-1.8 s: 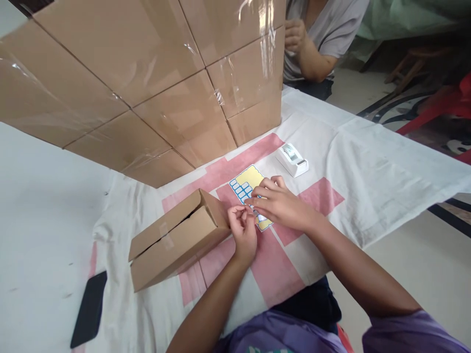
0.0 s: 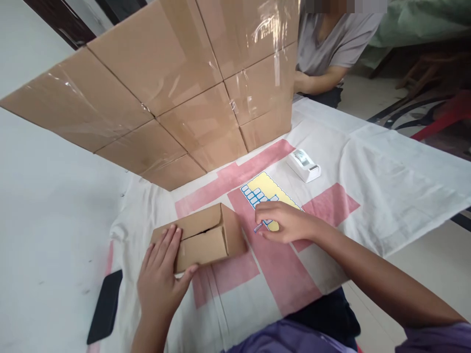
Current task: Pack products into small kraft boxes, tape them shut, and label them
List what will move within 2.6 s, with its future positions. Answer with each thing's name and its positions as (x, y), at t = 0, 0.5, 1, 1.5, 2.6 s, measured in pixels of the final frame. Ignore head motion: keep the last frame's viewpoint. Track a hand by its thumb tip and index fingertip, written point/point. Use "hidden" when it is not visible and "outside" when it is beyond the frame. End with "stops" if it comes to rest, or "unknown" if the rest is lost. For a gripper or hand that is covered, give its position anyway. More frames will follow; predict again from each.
small blue-bordered label: (258, 227) (241, 240) (237, 243) (237, 243) (235, 237)
left hand: (196, 258)/(181, 229) (195, 272)/(181, 233) (194, 268)/(181, 232) (196, 268)/(184, 232) (200, 263)/(183, 233)
right hand: (264, 231)/(264, 232) (243, 245)/(248, 244) (238, 243)/(242, 243) (237, 243)/(243, 245) (233, 236)/(228, 218)

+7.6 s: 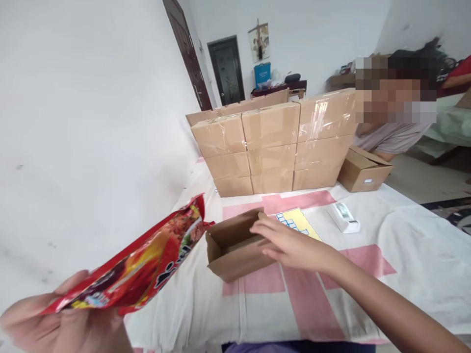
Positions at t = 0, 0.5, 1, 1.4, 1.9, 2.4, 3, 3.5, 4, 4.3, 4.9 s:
small kraft box: (240, 245) (246, 247) (246, 247) (246, 247) (246, 247) (244, 239) stops
red snack packet: hidden (217, 222) (233, 226) (231, 229) (236, 223) (245, 236) (245, 236) (245, 236) hidden hidden hidden
right hand: (266, 248)/(250, 235) (241, 209)/(243, 180) (247, 212)/(253, 201) (252, 212)/(252, 211) (261, 215)/(257, 217) (261, 212)/(253, 217) (278, 224)/(263, 219) (282, 222)/(270, 224) (260, 226)/(255, 207) stops

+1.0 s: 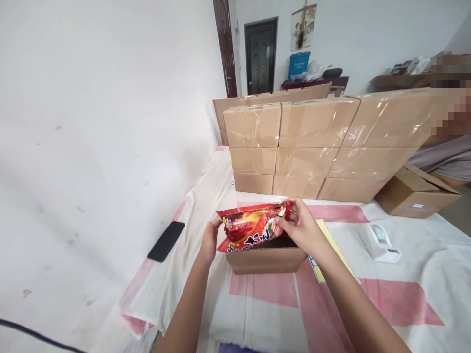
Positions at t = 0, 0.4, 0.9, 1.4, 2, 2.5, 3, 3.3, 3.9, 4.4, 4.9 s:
small kraft box: (266, 256) (266, 256) (266, 256) (264, 244) (265, 242) (263, 244) (261, 243) (262, 244) (262, 244) (261, 244) (263, 238)
red snack packet: (254, 227) (251, 229) (257, 224) (265, 240) (265, 240) (265, 240) hidden hidden hidden hidden hidden
left hand: (210, 220)/(229, 219) (209, 226)/(227, 237) (215, 227)/(226, 237) (226, 239)/(233, 226) (233, 236)/(227, 215) (235, 236)/(232, 221) (226, 234)/(240, 235) (237, 240)/(244, 239) (237, 240)/(245, 244) (258, 260)/(260, 235) (269, 254)/(269, 230)
right hand: (275, 216)/(282, 205) (280, 217)/(280, 216) (289, 222)/(284, 224) (292, 220)/(282, 223) (307, 237)/(290, 227) (310, 235)/(296, 234) (285, 234)/(280, 211) (283, 234)/(279, 211) (283, 235)/(277, 214) (282, 240)/(277, 217) (405, 246)/(396, 246)

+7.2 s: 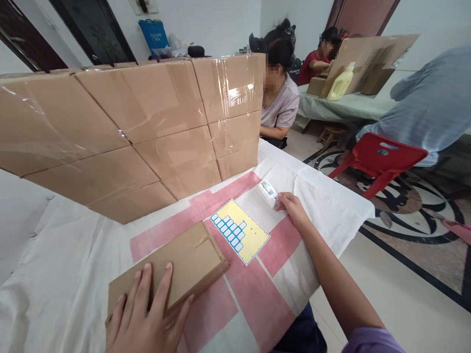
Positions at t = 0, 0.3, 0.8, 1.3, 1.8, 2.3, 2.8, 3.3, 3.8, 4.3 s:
small kraft box: (169, 275) (169, 273) (170, 272) (171, 272) (171, 272) (173, 271) (173, 271) (175, 268) (179, 265) (180, 273)
strip of clear tape: hidden hidden hidden hidden hidden hidden hidden (285, 198) (250, 228) (186, 248)
right hand: (277, 196)/(279, 200) (277, 198)/(279, 201) (279, 200)/(278, 201) (278, 201)/(281, 206) (278, 201)/(279, 203) (278, 202)/(285, 206) (279, 204)/(283, 204) (289, 200)/(291, 203) (248, 235)/(254, 230) (195, 262)/(192, 259)

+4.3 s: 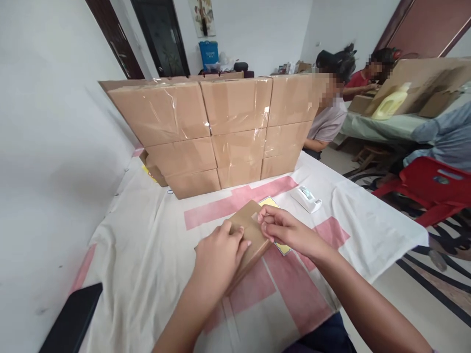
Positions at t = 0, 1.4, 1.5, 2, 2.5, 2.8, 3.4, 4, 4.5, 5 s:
small kraft box: (239, 240) (230, 247) (230, 247) (232, 244) (233, 243) (235, 243) (237, 241) (243, 238) (245, 237) (231, 238)
strip of clear tape: (257, 217) (221, 230) (220, 231) (223, 228) (227, 229) (230, 229) (239, 233) (252, 222) stops
left hand: (246, 240)/(242, 231) (227, 234)/(240, 225) (226, 234)/(238, 234) (226, 234)/(237, 239) (227, 234)/(237, 240) (228, 233)/(237, 240) (228, 232)/(235, 239) (246, 262)/(227, 220) (235, 264)/(232, 228) (220, 258)/(216, 224)
right hand: (263, 229)/(262, 225) (244, 234)/(237, 211) (244, 234)/(237, 211) (245, 232)/(239, 216) (254, 239)/(244, 230) (269, 253)/(245, 239) (277, 262)/(252, 245) (285, 213)/(285, 210) (288, 211)/(286, 209) (286, 215)/(286, 208)

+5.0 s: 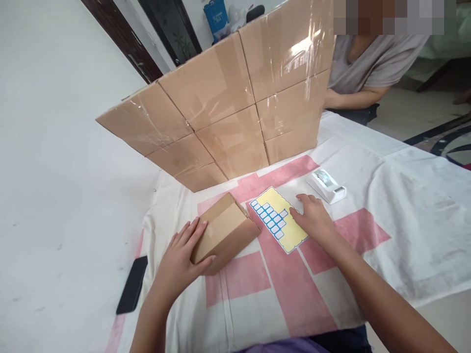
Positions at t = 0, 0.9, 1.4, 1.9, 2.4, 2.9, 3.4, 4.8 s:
yellow label sheet: (280, 220) (277, 218) (280, 225) (293, 226) (293, 212) (290, 211) (293, 202) (293, 223)
left hand: (210, 252)/(205, 222) (303, 266)/(290, 232) (301, 273)/(292, 239) (299, 266)/(285, 234) (286, 218)/(279, 213) (283, 223)/(278, 210) (283, 219)/(280, 215) (273, 217)/(276, 217)
right hand: (293, 207)/(297, 198) (292, 206)/(293, 201) (287, 214)/(292, 203) (286, 211)/(284, 212) (285, 209)/(287, 210) (283, 215)/(290, 204) (286, 213)/(289, 203) (295, 210)/(293, 197)

